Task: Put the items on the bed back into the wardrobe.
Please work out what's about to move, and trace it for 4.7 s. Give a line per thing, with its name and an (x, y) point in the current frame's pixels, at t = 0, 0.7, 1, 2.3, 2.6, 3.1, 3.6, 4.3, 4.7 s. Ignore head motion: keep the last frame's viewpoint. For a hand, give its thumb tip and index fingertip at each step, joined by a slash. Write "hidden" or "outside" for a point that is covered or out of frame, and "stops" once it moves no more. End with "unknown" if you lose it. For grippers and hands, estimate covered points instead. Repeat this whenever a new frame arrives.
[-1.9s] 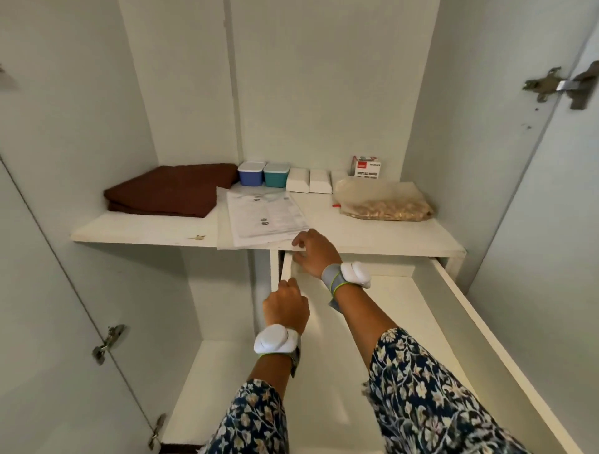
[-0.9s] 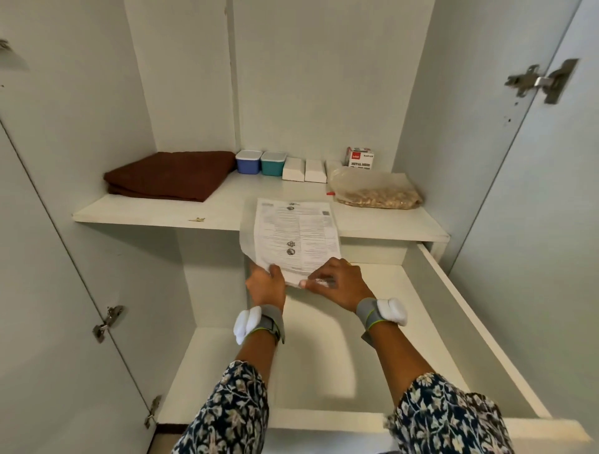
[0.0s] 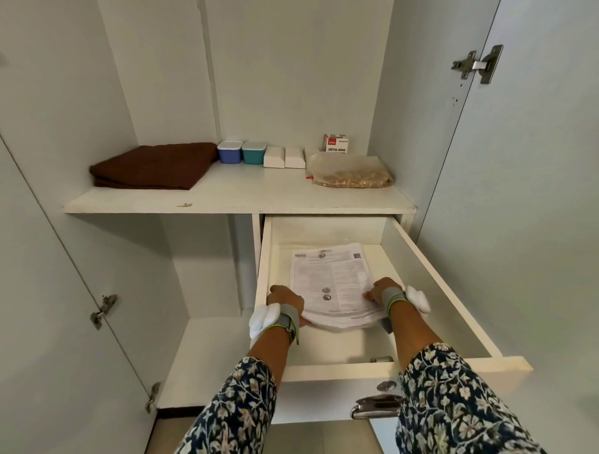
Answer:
printed papers in clear sleeve: (328, 284) (319, 282) (320, 288) (316, 233) (316, 233) hidden hidden hidden hidden
white drawer with metal handle: (356, 304) (356, 304) (356, 304) (345, 271) (338, 249) (333, 235) (332, 233) stops
left hand: (294, 299)/(285, 294) (306, 317)/(302, 318) (309, 315)/(302, 321) (329, 251)/(318, 246) (329, 230)/(306, 223) (323, 219)/(302, 208) (313, 225)/(305, 207) (312, 222)/(306, 210) (305, 226)/(307, 211)
right hand: (364, 290)/(378, 288) (354, 295)/(361, 289) (354, 295)/(358, 288) (342, 246)/(343, 247) (335, 224)/(337, 211) (331, 201)/(330, 204) (334, 199)/(333, 202) (334, 203)/(332, 203) (331, 222)/(331, 206)

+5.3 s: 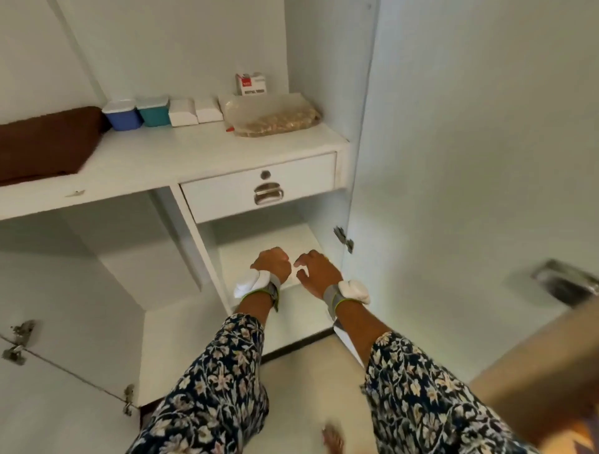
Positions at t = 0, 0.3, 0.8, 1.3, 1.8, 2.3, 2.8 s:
left hand: (291, 267)/(294, 263) (391, 334)/(390, 336) outside unknown
right hand: (306, 276)/(302, 271) (415, 353)/(409, 346) outside unknown

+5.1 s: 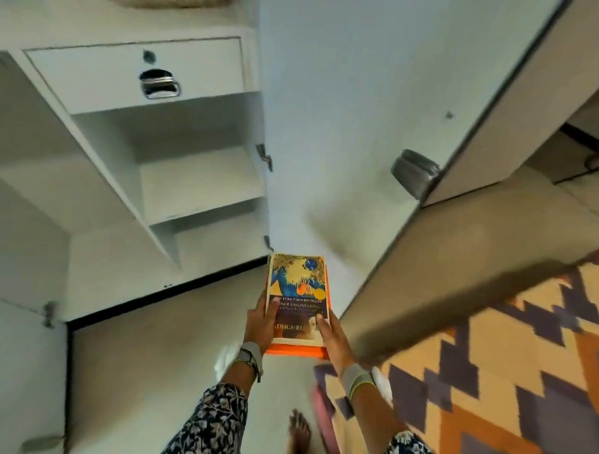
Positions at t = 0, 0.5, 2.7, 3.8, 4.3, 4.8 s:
stack of books with orange notebook: (298, 302) (237, 246) (164, 167) hidden (162, 154) (162, 154)
left hand: (281, 294)/(278, 287) (205, 224)/(204, 223) (163, 177)/(163, 174) unknown
right hand: (317, 315)/(317, 310) (224, 234)/(237, 232) (177, 177)/(184, 176) unknown

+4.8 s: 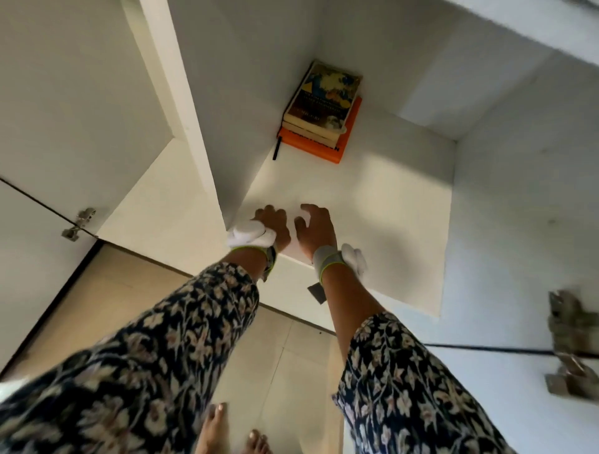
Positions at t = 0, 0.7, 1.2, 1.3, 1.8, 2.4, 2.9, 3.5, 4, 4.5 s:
left hand: (283, 223)/(282, 218) (285, 447)/(288, 439) outside outside unknown
right hand: (297, 219)/(301, 207) outside outside unknown

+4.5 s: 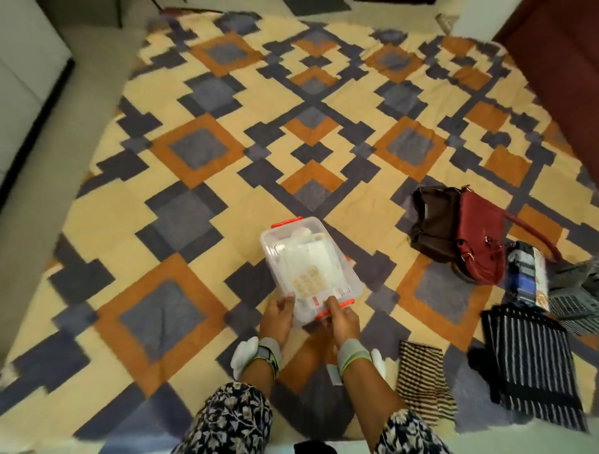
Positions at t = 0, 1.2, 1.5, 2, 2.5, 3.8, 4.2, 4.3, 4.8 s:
clear plastic box with red latches: (310, 269) outside outside outside outside hidden hidden hidden outside
left hand: (298, 292)/(298, 300) outside outside outside outside unknown
right hand: (332, 298)/(328, 308) outside outside outside outside unknown

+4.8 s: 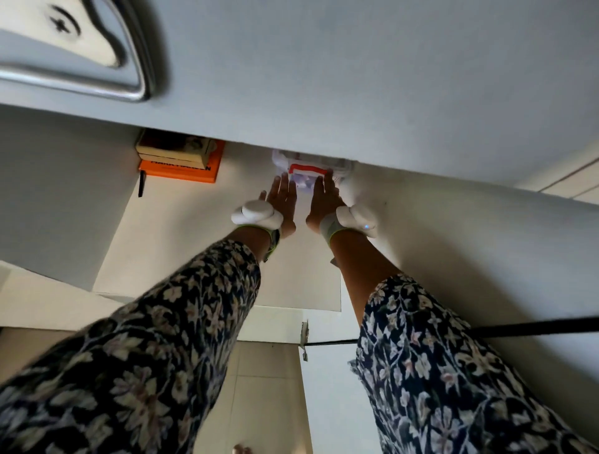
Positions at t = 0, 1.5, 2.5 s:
left hand: (288, 215)/(288, 186) outside unknown

